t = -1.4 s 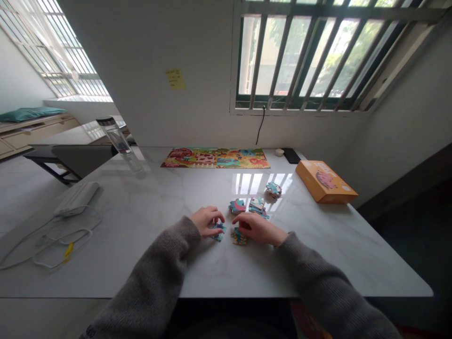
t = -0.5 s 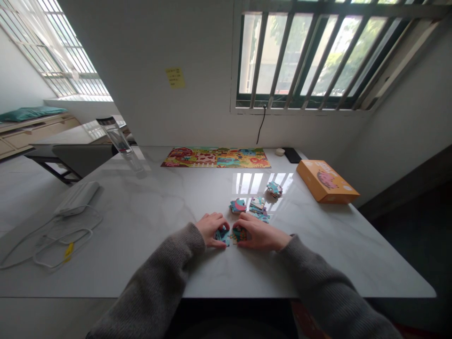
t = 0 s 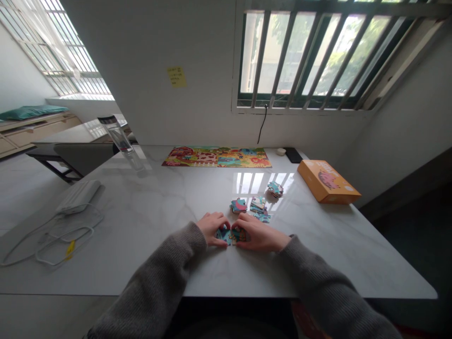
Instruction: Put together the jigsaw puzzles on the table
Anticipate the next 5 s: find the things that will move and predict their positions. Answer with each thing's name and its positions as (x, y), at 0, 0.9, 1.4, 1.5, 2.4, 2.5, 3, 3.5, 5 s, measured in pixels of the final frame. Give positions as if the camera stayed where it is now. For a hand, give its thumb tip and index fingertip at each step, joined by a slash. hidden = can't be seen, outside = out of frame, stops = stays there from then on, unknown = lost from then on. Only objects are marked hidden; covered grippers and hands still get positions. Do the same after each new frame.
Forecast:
pink and teal puzzle piece: (239, 204) (239, 204) (257, 201) (258, 202) hidden hidden hidden hidden hidden
left hand: (226, 247)/(228, 230) (236, 215)/(237, 199) (237, 211)/(239, 201) (236, 210)/(238, 201) (237, 211)/(239, 201) (237, 211)/(239, 202) (241, 213)/(242, 204) (236, 214)/(239, 202) (241, 216)/(244, 204)
right hand: (238, 245)/(234, 232) (243, 209)/(243, 208) (259, 204)/(259, 200) (259, 206)/(260, 203) (265, 195)/(261, 193) (266, 197)/(261, 195) (249, 202)/(245, 195) (265, 198)/(260, 195) (248, 205)/(242, 200)

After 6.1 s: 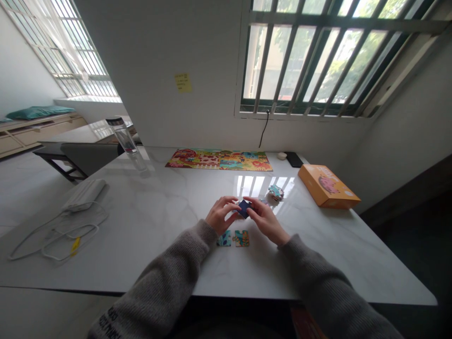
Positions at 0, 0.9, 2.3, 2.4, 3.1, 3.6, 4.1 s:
dark blue corner puzzle piece: (243, 208) (224, 201) (212, 203) stops
orange and blue puzzle piece: hidden hidden hidden hidden (239, 206) (250, 201) (258, 205)
left hand: (237, 212)/(241, 211) (220, 207)/(219, 204) (236, 218)/(237, 210) (236, 218)/(237, 209) (233, 215)/(234, 208) (240, 215)/(241, 202) (235, 217)/(237, 208)
right hand: (246, 208)/(243, 198) (249, 207)/(247, 201) (241, 222)/(242, 212) (242, 221)/(242, 212) (263, 211)/(259, 205) (255, 203)/(251, 197) (265, 202)/(261, 198)

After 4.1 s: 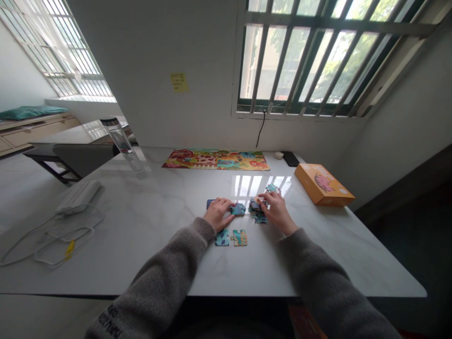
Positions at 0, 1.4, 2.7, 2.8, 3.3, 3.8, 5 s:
blue puzzle piece with pale patch: hidden hidden hidden hidden (239, 209) (236, 200) (222, 198)
left hand: (233, 216)/(235, 208) (234, 210)/(236, 202) (234, 210)/(235, 203) (237, 213)/(238, 206) (234, 215)/(237, 208) (233, 207)/(232, 202) (219, 205)/(219, 201)
right hand: (262, 201)/(258, 197) (261, 199)/(259, 192) (247, 211)/(243, 200) (243, 214)/(239, 205) (258, 204)/(257, 201) (254, 203)/(249, 199) (246, 209)/(240, 208)

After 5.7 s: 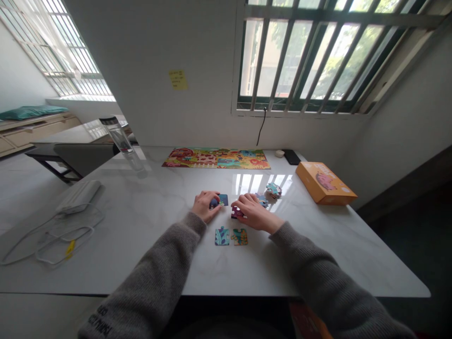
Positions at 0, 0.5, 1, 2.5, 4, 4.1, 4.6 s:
blue puzzle piece with pale patch: (223, 200) (231, 204) stops
pink and purple puzzle piece: (238, 213) (258, 196) (257, 198) hidden (251, 192) stops
stack of colorful puzzle pieces: (257, 205) (257, 205) (256, 204) (249, 194) stops
left hand: (219, 205)/(219, 203) (228, 210)/(227, 208) (227, 212)/(227, 208) (217, 212)/(220, 204) (223, 229)/(224, 218) (223, 245)/(223, 223) (211, 245)/(212, 230)
right hand: (237, 216)/(233, 209) (258, 189)/(253, 191) (252, 199)/(250, 190) (246, 199)/(243, 195) (240, 217)/(233, 210) (239, 219)/(233, 212) (242, 245)/(237, 233)

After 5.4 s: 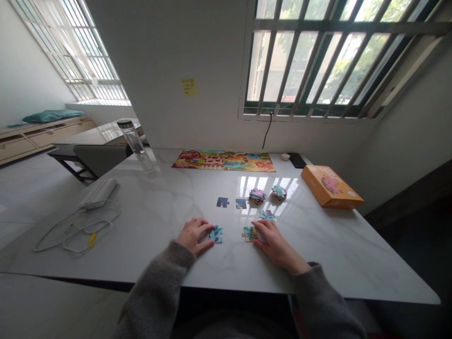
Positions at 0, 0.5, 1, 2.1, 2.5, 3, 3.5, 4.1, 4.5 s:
yellow and teal corner puzzle piece: (249, 234) (249, 241) (246, 243) (246, 234) stops
left hand: (212, 241)/(213, 228) (212, 241)/(214, 227) (212, 241)/(214, 228) (211, 240)/(214, 228) (209, 241)/(212, 226) (210, 237)/(212, 225) (220, 211)/(224, 206) (216, 205)/(217, 202) (215, 203)/(218, 202)
right hand: (256, 239)/(250, 224) (246, 250)/(258, 243) (254, 248)/(250, 236) (254, 240)/(247, 232) (252, 241)/(247, 228) (270, 218)/(265, 212) (270, 221)/(267, 212) (270, 223)/(267, 214) (271, 225)/(271, 218)

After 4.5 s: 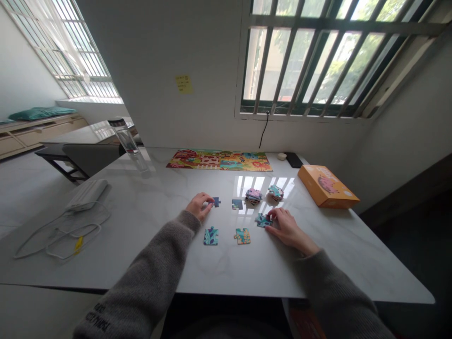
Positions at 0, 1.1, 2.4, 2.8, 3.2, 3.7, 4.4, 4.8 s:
teal patterned edge puzzle piece: (263, 221) (223, 219) (219, 218) (221, 215) (223, 215) (225, 219) (222, 222) (223, 236)
left hand: (211, 204)/(214, 203) (223, 217)/(217, 218) (221, 206)/(220, 205) (220, 212)/(222, 203) (223, 215)/(219, 208) (224, 217)/(218, 221) (220, 210)/(218, 214) (215, 231)/(215, 228)
right hand: (268, 226)/(268, 218) (229, 214)/(229, 213) (227, 219)/(227, 223) (229, 216)/(228, 221) (229, 215)/(230, 219) (229, 213)/(225, 210) (225, 230)/(221, 217) (226, 243)/(221, 235)

